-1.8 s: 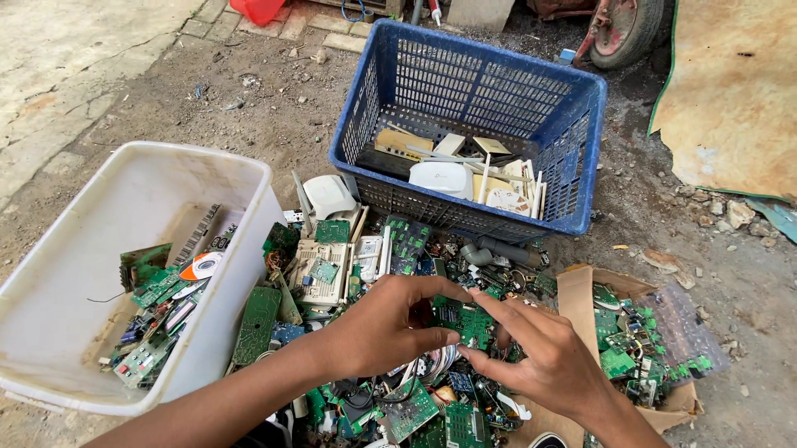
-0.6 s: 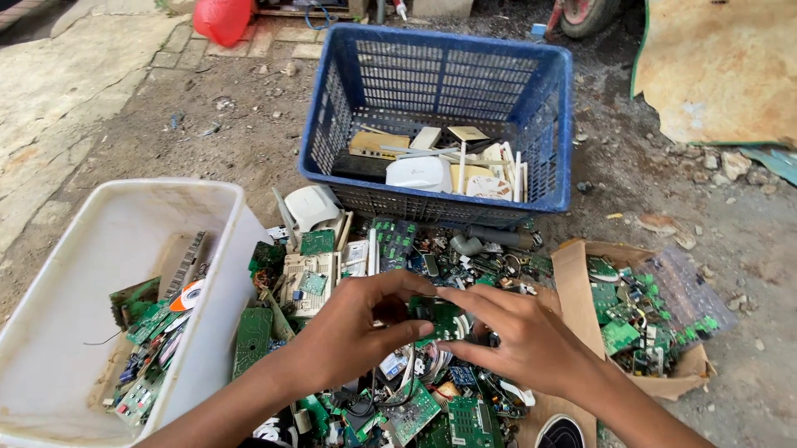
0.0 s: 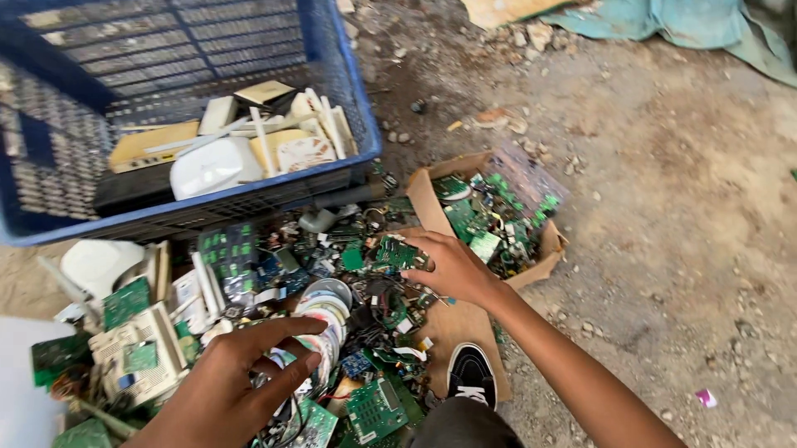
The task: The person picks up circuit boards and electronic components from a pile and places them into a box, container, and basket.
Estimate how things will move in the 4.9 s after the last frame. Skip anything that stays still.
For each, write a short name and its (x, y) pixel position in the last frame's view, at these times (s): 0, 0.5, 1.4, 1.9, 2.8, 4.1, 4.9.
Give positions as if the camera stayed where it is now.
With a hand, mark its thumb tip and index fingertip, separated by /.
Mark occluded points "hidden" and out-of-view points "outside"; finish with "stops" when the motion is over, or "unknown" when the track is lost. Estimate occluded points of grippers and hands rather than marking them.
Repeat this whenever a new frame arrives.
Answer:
small green circuit board: (397, 254) (507, 229) hidden hidden hidden hidden hidden
black power cable: outside outside outside outside (287, 391) outside (25, 440)
left hand: (315, 359)/(329, 331) (373, 320)/(394, 322) (275, 382)/(298, 391) (189, 436)/(207, 427) outside outside outside
right hand: (403, 276)/(402, 239) (492, 229)/(506, 243) (257, 336)/(255, 319) (237, 378)/(238, 358) (330, 360)/(329, 337) outside outside

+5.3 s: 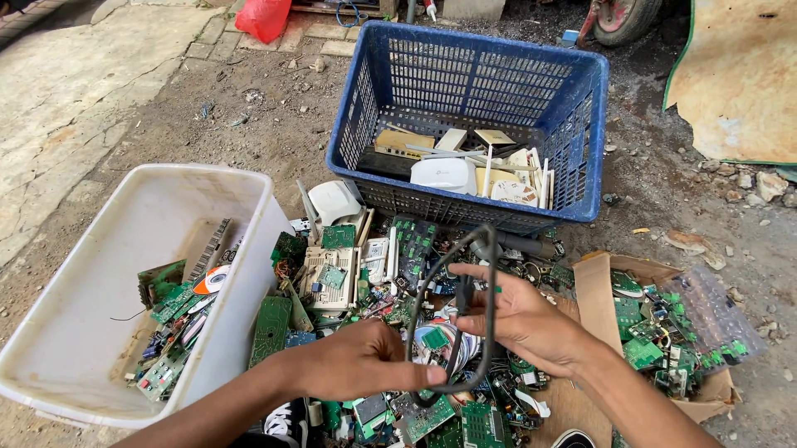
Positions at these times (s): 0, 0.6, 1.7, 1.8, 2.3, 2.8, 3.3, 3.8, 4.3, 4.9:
black power cable: (453, 317) (499, 337) (451, 281) (431, 224) (504, 160) (518, 160) stops
left hand: (441, 377)/(364, 376) (441, 385)/(408, 360) (408, 305)/(421, 260) (424, 309)/(434, 255) (431, 304)/(427, 300) (420, 279)/(418, 280) (417, 296)/(414, 301) (436, 300)/(422, 309) (405, 335)/(405, 334) (393, 382)/(393, 375)
right hand: (461, 328)/(449, 270) (501, 308)/(449, 295) (450, 266)/(476, 295) (461, 236)/(476, 266) (525, 149)/(507, 165) (536, 153)/(523, 161) (535, 164)/(528, 164) (483, 244)/(477, 252) (479, 345)/(465, 341) (433, 378)/(426, 377)

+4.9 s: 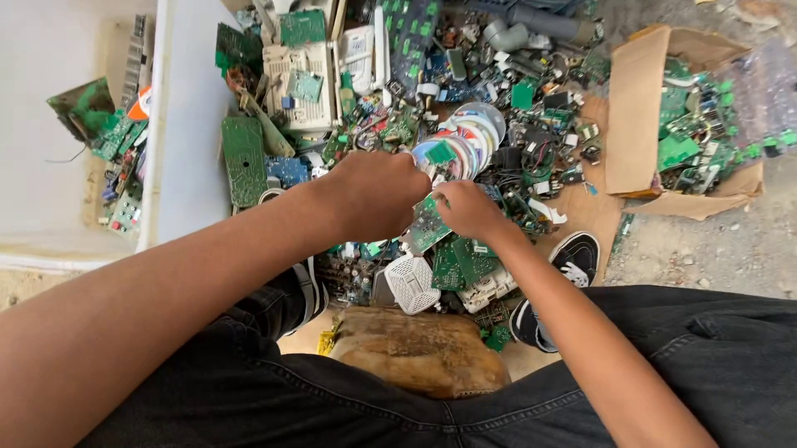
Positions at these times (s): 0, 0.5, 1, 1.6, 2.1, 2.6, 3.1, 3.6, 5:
white router casing with antenna: (412, 283) (412, 283) (395, 272) (433, 165) outside outside (636, 40) outside outside
left hand: (402, 205)/(401, 197) (374, 200)/(371, 194) (366, 203)/(358, 194) (362, 118)/(396, 82) (442, 76)/outside (519, 10)/outside outside/(453, 35) outside outside
right hand: (442, 199)/(433, 199) (431, 312)/(380, 270) (411, 303)/(375, 239) (462, 216)/(409, 101) (672, 239)/outside outside (642, 185)/outside (611, 35)/outside (512, 101)/(490, 31)

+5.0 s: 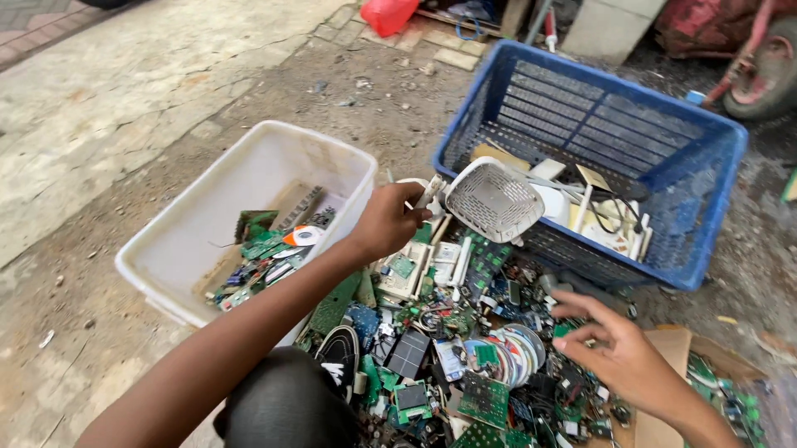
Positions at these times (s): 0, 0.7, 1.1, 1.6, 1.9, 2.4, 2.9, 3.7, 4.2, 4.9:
white router casing with antenna: (493, 199) (315, 205) (327, 203) (323, 210) (322, 202) stops
black network switch: (408, 353) (408, 353) (408, 353) (408, 353) (408, 353) (408, 353) (408, 353) (415, 345) (414, 341) (504, 312)
left hand: (426, 213)/(409, 215) (296, 242)/(296, 240) (303, 234)/(308, 231) (307, 237)/(310, 232) (310, 237)/(308, 235) (409, 257)/(405, 252) (480, 332)/(481, 326) (421, 376)/(413, 341) (416, 362)/(419, 334) (497, 309)/(493, 282)

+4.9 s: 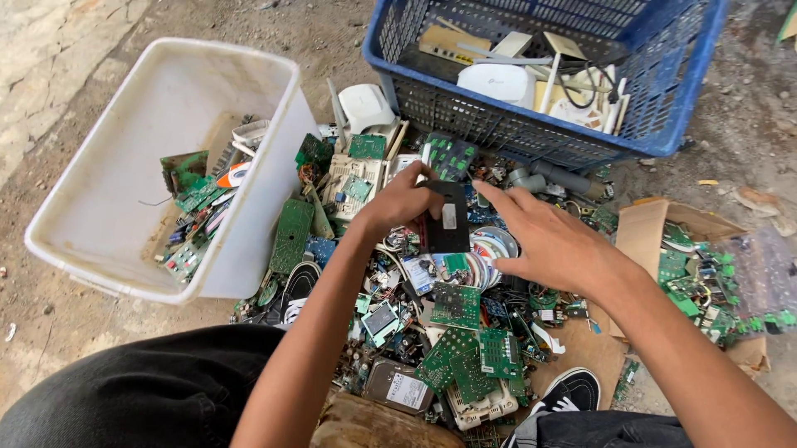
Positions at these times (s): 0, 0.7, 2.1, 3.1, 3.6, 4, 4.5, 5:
black network switch: (443, 217) (491, 231) (476, 209) (474, 215) (446, 188) (296, 179) (216, 177) (247, 157)
left hand: (441, 215)/(439, 186) (455, 297)/(450, 160) (447, 280)/(452, 135) (454, 294)/(432, 149) (419, 261)/(406, 107) (293, 233)/(266, 151) (269, 254)/(257, 250) (258, 261)/(254, 257)
right hand: (501, 264)/(485, 190) (476, 317)/(490, 130) (487, 273)/(506, 136) (493, 287)/(508, 138) (462, 259)/(494, 121) (298, 225)/(304, 121) (213, 212)/(230, 144) (258, 183)/(245, 128)

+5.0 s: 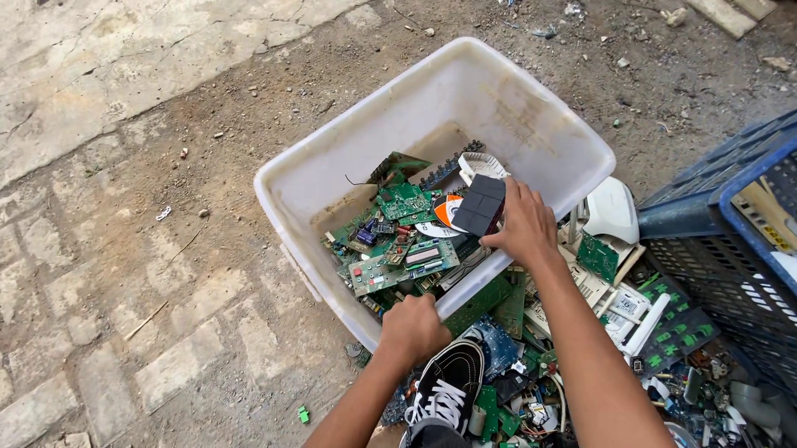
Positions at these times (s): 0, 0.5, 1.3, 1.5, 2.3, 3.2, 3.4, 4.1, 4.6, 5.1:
black network switch: (481, 205) (442, 165) stops
long green circuit board: (479, 305) (479, 305) (479, 305) (479, 305) (479, 305) (479, 305) (466, 294) (570, 329) outside outside
left hand: (442, 330)/(431, 314) (438, 326)/(426, 318) (424, 302)/(409, 291) (424, 303)/(417, 280) outside (439, 293)/(444, 277) (441, 294)/(440, 273) (437, 296)/(432, 274) outside/(795, 431) outside
right hand: (481, 244)/(505, 183) (484, 219)/(492, 186) (705, 443)/(680, 426) outside outside (496, 306)/(494, 285) (490, 284)/(497, 255) (616, 321)/(611, 313) outside outside

